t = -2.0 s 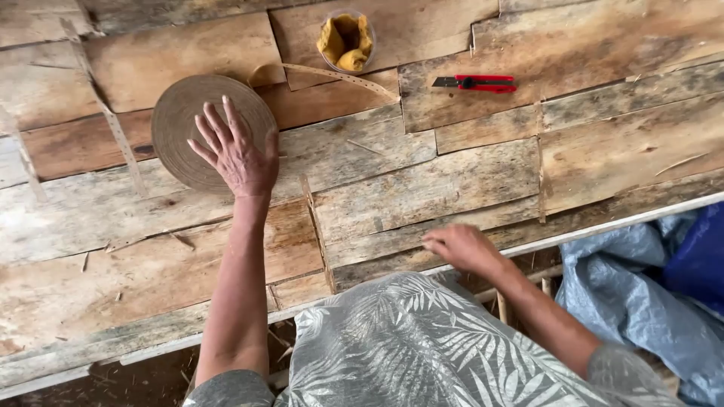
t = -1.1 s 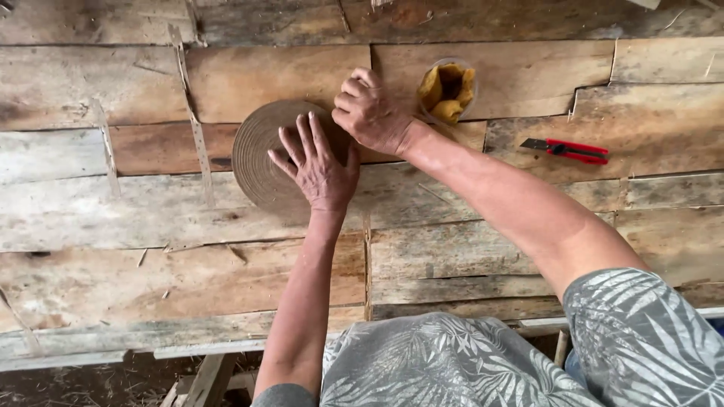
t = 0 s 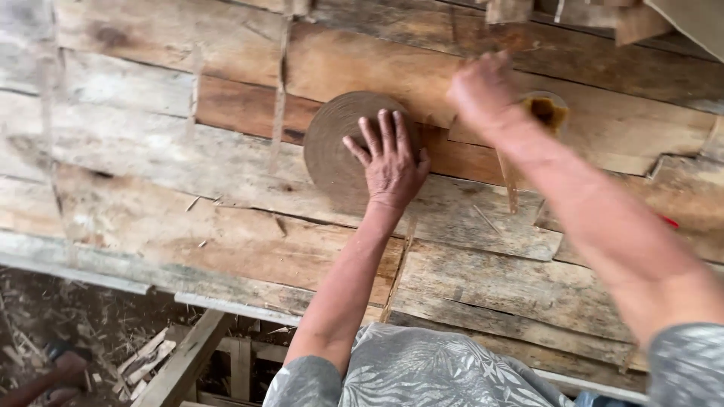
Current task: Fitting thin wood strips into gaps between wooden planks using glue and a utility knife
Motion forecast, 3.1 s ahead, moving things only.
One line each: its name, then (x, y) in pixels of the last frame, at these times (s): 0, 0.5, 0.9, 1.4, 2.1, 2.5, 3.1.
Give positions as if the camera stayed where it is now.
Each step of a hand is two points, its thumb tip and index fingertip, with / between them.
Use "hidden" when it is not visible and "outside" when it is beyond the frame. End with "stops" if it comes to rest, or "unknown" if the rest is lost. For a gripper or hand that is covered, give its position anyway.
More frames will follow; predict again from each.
long strip of perforated brown tape: (506, 175) (535, 86) (505, 225) (494, 265) (495, 188) (500, 191) (504, 186)
left hand: (423, 150)/(396, 113) (436, 150)/(409, 113) (539, 196)/(526, 157) (491, 282)/(510, 230) (511, 158)/(503, 116) (519, 141)/(512, 76) (513, 135)/(523, 87)
right hand: (458, 87)/(470, 89) (565, 120)/(574, 108) (508, 230)/(518, 215) (533, 219)/(539, 213) (545, 125)/(551, 122) (536, 116)/(540, 116) (538, 124)/(536, 119)

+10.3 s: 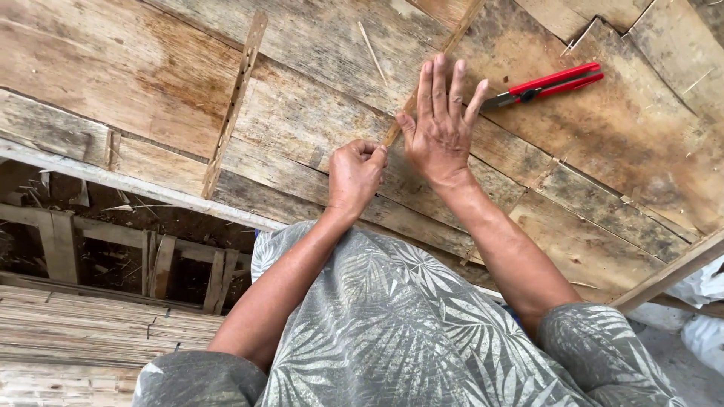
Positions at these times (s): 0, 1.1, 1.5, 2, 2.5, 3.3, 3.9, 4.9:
long strip of perforated brown tape: (436, 66) (430, 84) (434, 83) (436, 72) (440, 68) (467, 16) (427, 62) (444, 37)
left hand: (382, 147)/(387, 161) (344, 118)/(357, 95) (352, 123)/(364, 98) (353, 111)/(366, 91) (368, 110)/(364, 103) (367, 118)/(381, 100) (366, 118)/(382, 96) (369, 111)/(385, 97)
right hand: (396, 115)/(429, 63) (415, 106)/(430, 67) (412, 107)/(432, 66) (398, 118)/(427, 72) (366, 168)/(394, 123) (381, 111)/(422, 57) outside (361, 140)/(407, 95)

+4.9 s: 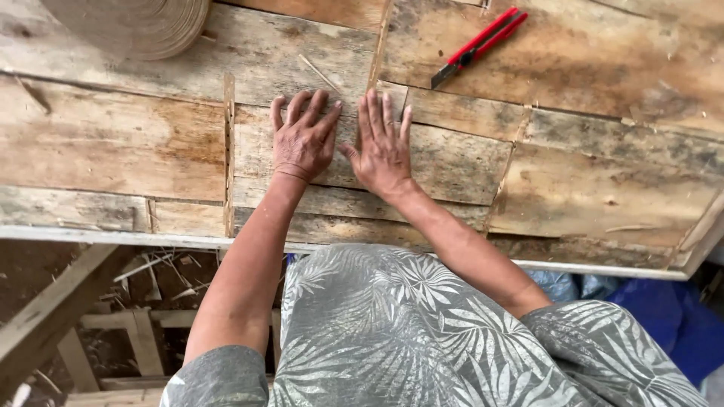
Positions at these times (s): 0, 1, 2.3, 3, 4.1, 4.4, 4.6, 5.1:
red utility knife: (481, 46) (481, 46) (481, 46) (481, 46) (481, 46) (462, 57) (435, 58) (234, 180)
large roll of brown paper tape: (130, 17) (130, 17) (130, 17) outside (125, 33) stops
long strip of perforated brown tape: (381, 45) (375, 63) stops
left hand: (334, 120)/(342, 104) (337, 141)/(339, 103) (220, 65)/(125, 1) (198, 35)/outside (151, 121)/(154, 123) (140, 141)/(149, 135) (148, 145)/(143, 144) (149, 138)/(132, 138)
right hand: (336, 146)/(362, 98) (434, 293)/(434, 274) (331, 73)/(314, 40) outside (430, 68)/(416, 44) (466, 67)/(466, 51) (437, 72)/(443, 54) (247, 192)/(226, 166)

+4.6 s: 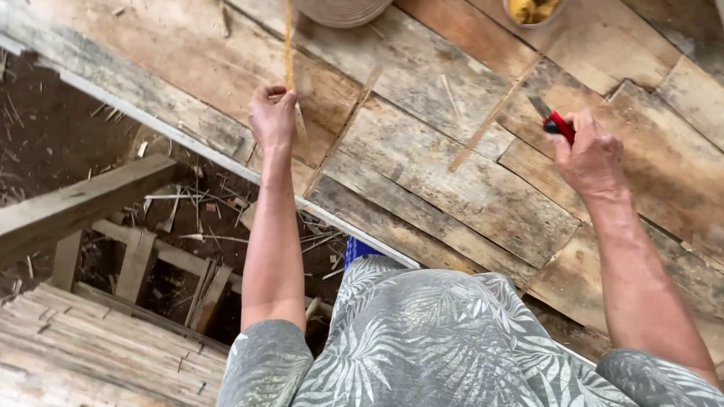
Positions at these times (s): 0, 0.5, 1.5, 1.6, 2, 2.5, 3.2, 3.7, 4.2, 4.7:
red utility knife: (559, 124) (361, 151) (416, 170) (412, 168) (358, 122) (296, 100) (306, 103) (317, 103) (297, 104) (304, 107)
short strip of perforated brown tape: (300, 122) (294, 132) (297, 139) (297, 143) hidden hidden hidden hidden hidden (291, 154)
left hand: (291, 94)/(286, 92) (292, 90)/(282, 83) (296, 94)/(293, 85) (294, 94)/(292, 86) (287, 98)/(276, 92) (282, 94)/(275, 93) (284, 94)/(277, 97) (280, 104)/(276, 109) (276, 102)/(274, 102) (288, 128)/(276, 116)
right hand: (556, 136)/(569, 125) (361, 167)/(356, 137) (415, 182)/(416, 157) (414, 181)/(411, 155) (370, 140)/(360, 115) (321, 102)/(302, 87) (333, 105)/(314, 91) (346, 109)/(325, 95) (325, 105)/(301, 90) (326, 106)/(311, 91)

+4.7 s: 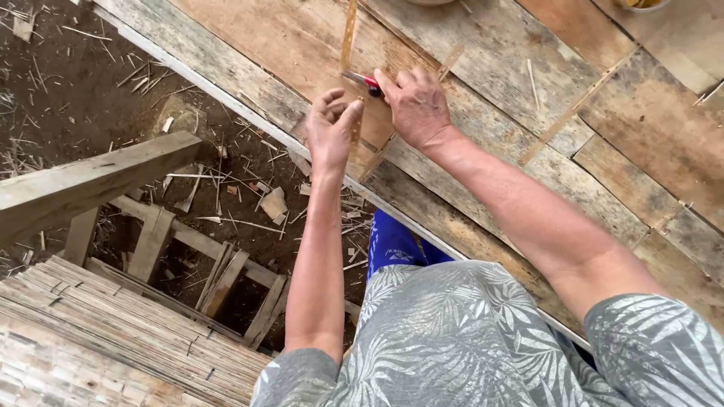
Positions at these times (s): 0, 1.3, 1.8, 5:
red utility knife: (373, 84) (466, 117) stops
short strip of perforated brown tape: (356, 133) (597, 234) (634, 127) outside
left hand: (358, 105)/(344, 92) (570, 236)/(576, 194) (612, 141)/(607, 134) outside
right hand: (396, 85)/(380, 67) (626, 219)/(625, 213) (653, 123)/(655, 104) unknown

